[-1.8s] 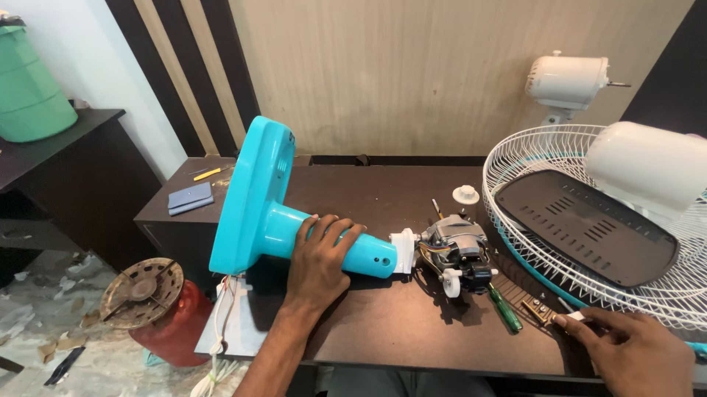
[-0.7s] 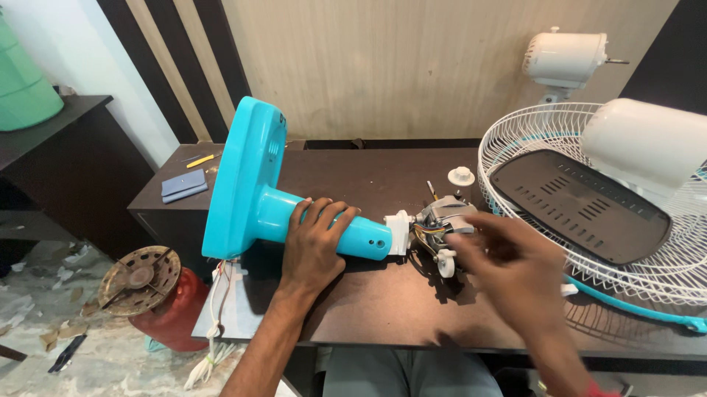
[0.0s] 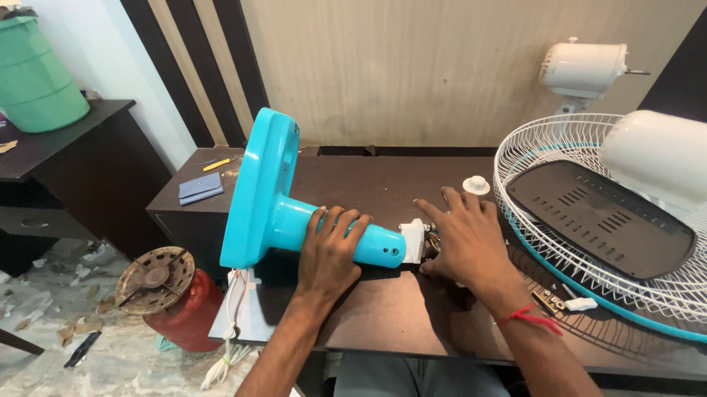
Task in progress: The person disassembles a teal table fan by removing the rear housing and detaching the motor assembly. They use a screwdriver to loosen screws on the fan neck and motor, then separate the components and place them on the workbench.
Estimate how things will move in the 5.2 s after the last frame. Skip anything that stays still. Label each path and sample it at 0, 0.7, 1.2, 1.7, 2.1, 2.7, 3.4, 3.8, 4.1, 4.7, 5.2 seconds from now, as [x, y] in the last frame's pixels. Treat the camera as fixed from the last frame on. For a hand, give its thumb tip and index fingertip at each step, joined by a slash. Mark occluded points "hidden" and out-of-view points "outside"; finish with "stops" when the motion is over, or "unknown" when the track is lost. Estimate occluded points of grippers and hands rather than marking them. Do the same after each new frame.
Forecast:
teal fan base with neck: [282, 216] [260, 213] [251, 216] [257, 186] [258, 190] [276, 197] [269, 205] [267, 217] [261, 218] [221, 227] [224, 236]
fan motor with white bracket: [433, 243] [443, 233] [443, 233] [444, 231] [446, 229] [446, 227] [446, 226] [447, 231] [446, 233] [428, 181] [421, 182]
left hand: [345, 250]/[366, 219] [329, 246]/[348, 216] [325, 249]/[344, 216] [328, 250]/[351, 196] [339, 212]/[360, 184] [355, 214]/[370, 180] [339, 211]/[367, 190] [336, 221]/[359, 200] [336, 221]/[356, 198] [295, 228]/[321, 178] [303, 254]/[317, 199]
right hand: [427, 269]/[418, 198] [414, 277]/[404, 217] [414, 273]/[404, 215] [416, 267]/[408, 210] [412, 263]/[413, 208] [412, 259]/[416, 203] [413, 254]/[409, 204] [426, 244]/[450, 189] [427, 240]/[443, 204] [417, 188]/[420, 152] [411, 190]/[413, 160]

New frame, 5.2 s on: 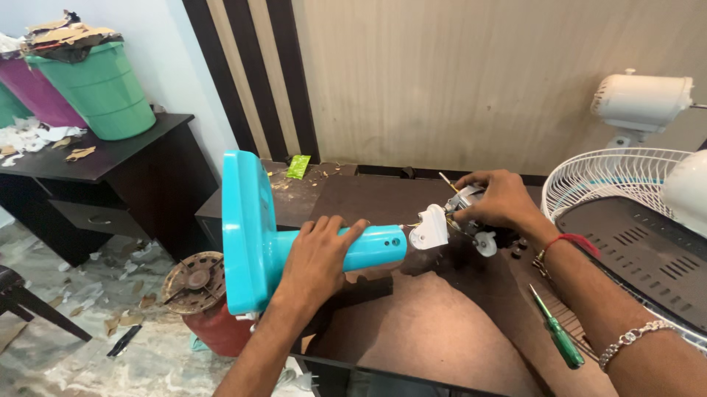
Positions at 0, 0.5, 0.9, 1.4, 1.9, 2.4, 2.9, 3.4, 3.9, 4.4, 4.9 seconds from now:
teal fan base with neck: [273, 249] [275, 255] [276, 254] [287, 249] [288, 249] [289, 247] [287, 251] [292, 237] [321, 213] [323, 215] [337, 204]
switch block with white capacitor: [246, 317] [246, 317] [246, 317] [246, 317] [246, 317] [246, 317] [246, 317] [247, 303] [233, 282] [205, 296] [173, 265]
left hand: [345, 274]/[363, 221] [331, 270]/[362, 231] [335, 290]/[363, 236] [347, 282]/[365, 241] [349, 277]/[361, 248] [351, 282]/[364, 238] [354, 290]/[359, 246] [235, 307]/[233, 296] [215, 300]/[245, 301] [185, 287]/[198, 279] [231, 247]/[176, 229]
right hand: [456, 219]/[459, 188] [452, 227]/[455, 199] [453, 227]/[455, 194] [477, 245]/[454, 190] [476, 246]/[454, 191] [454, 232]/[448, 182] [365, 288]/[361, 229] [365, 277]/[360, 238] [378, 274]/[367, 232] [380, 281]/[368, 236] [380, 281]/[375, 236]

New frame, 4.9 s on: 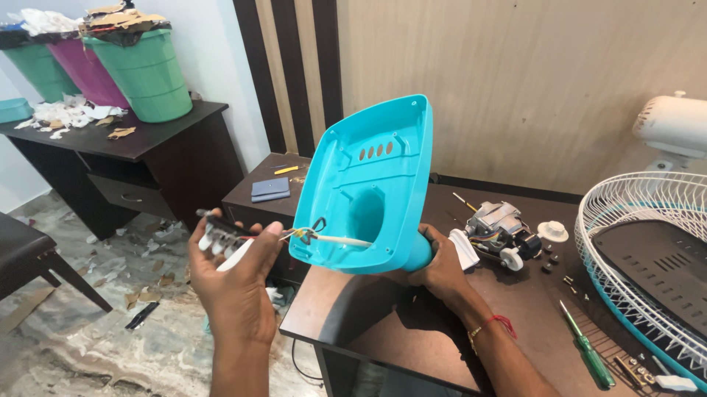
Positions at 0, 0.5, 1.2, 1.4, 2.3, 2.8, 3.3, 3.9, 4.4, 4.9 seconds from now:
teal fan base with neck: [369, 201] [374, 205] [374, 206] [371, 201] [379, 196] [383, 195] [370, 203] [340, 234] [337, 235] [331, 242]
switch block with white capacitor: [226, 241] [315, 189] [352, 224] [351, 212] [357, 226] [357, 226] [357, 226] [315, 276] [314, 276] [297, 283]
bundled white power cord: hidden [278, 218] [278, 218] [278, 218] [278, 218] [294, 199] [321, 214] [290, 253] hidden hidden
left hand: [274, 231]/[221, 209] [363, 204]/[320, 154] [374, 239]/[340, 163] [381, 226]/[353, 182] [270, 214]/[245, 188] [300, 215]/[288, 195] [306, 218]/[309, 205] [268, 242]/[302, 235] [293, 227]/[305, 231] [290, 242]/[296, 234]
right hand: [405, 281]/[404, 235] [403, 281]/[403, 234] [407, 281]/[404, 234] [406, 279]/[404, 234] [403, 278]/[407, 232] [404, 277]/[408, 229] [402, 269]/[409, 227] [419, 254]/[397, 220] [466, 257]/[428, 212] [473, 264]/[435, 205]

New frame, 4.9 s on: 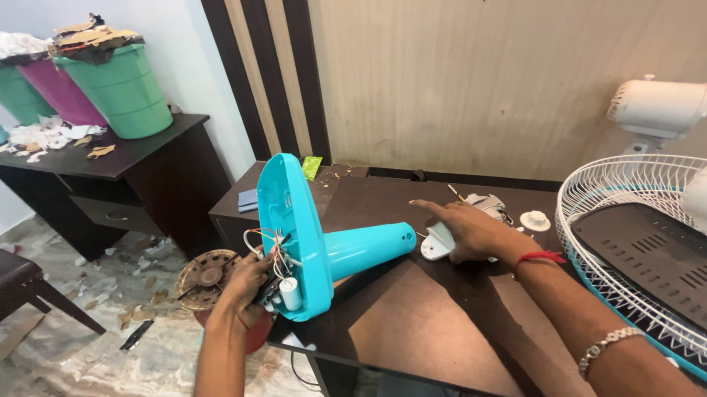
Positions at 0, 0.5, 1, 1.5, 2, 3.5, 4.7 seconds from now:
teal fan base with neck: [315, 247] [326, 229] [313, 225] [320, 243] [335, 245] [358, 215] [367, 198]
fan motor with white bracket: [482, 217] [485, 218] [480, 216] [479, 218] [480, 213] [501, 260] [505, 273]
switch block with white capacitor: [278, 292] [287, 263] [276, 260] [290, 294] [309, 296] [313, 247] [323, 226]
left hand: [273, 250]/[279, 242] [288, 226]/[299, 224] [280, 224]/[294, 230] [276, 252]/[290, 254] [292, 250]/[302, 249] [296, 198]/[327, 204] [302, 193]/[327, 203]
right hand: [454, 258]/[412, 203] [472, 267]/[418, 211] [460, 260]/[446, 196] [490, 248]/[490, 192] [498, 231]/[492, 187] [488, 276]/[523, 260] [546, 293]/[551, 274]

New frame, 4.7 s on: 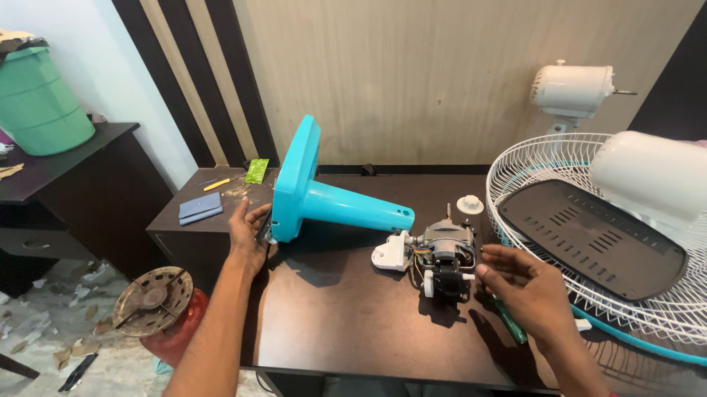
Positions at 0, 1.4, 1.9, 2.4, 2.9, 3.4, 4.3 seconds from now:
green screwdriver: [508, 318] [508, 318] [508, 318] [508, 318] [522, 312] [536, 276] [438, 289]
switch block with white capacitor: [266, 229] [278, 226] stops
left hand: [243, 198]/[273, 206] [265, 213]/[265, 216] [282, 231]/[270, 226] [423, 272]/[407, 234] [423, 276]/[414, 250] [421, 279]/[418, 247] [418, 279]/[412, 246]
right hand: [480, 270]/[485, 252] [437, 250]/[474, 256] [499, 254]/[512, 249] [494, 315]/[512, 298] [515, 316]/[524, 302] [559, 281]/[566, 274] [425, 299]/[456, 294]

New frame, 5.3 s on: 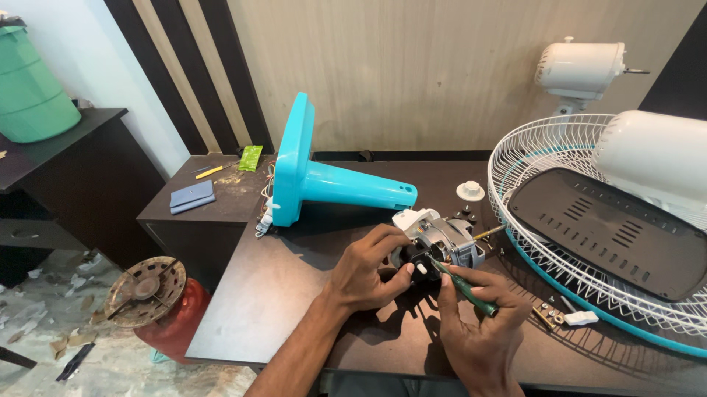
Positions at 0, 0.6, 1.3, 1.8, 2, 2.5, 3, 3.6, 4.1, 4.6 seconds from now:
green screwdriver: [464, 288] [457, 287] [454, 288] [456, 287] [455, 287] [454, 286] [448, 289] [458, 285] stops
left hand: [409, 269]/[407, 244] [405, 267]/[407, 240] [406, 270]/[404, 227] [407, 271]/[410, 233] [420, 281]/[409, 239] [415, 271]/[406, 236] [417, 270]/[410, 240] [418, 272]/[410, 240] [414, 270]/[410, 238] [411, 270]/[409, 238]
right hand: [442, 283]/[482, 285] [441, 283]/[469, 286] [446, 281]/[462, 286] [448, 282]/[465, 286] [447, 282]/[465, 288] [447, 282]/[462, 285] [436, 288]/[455, 292] [460, 279]/[477, 278] [447, 285]/[463, 287] [459, 280]/[473, 276]

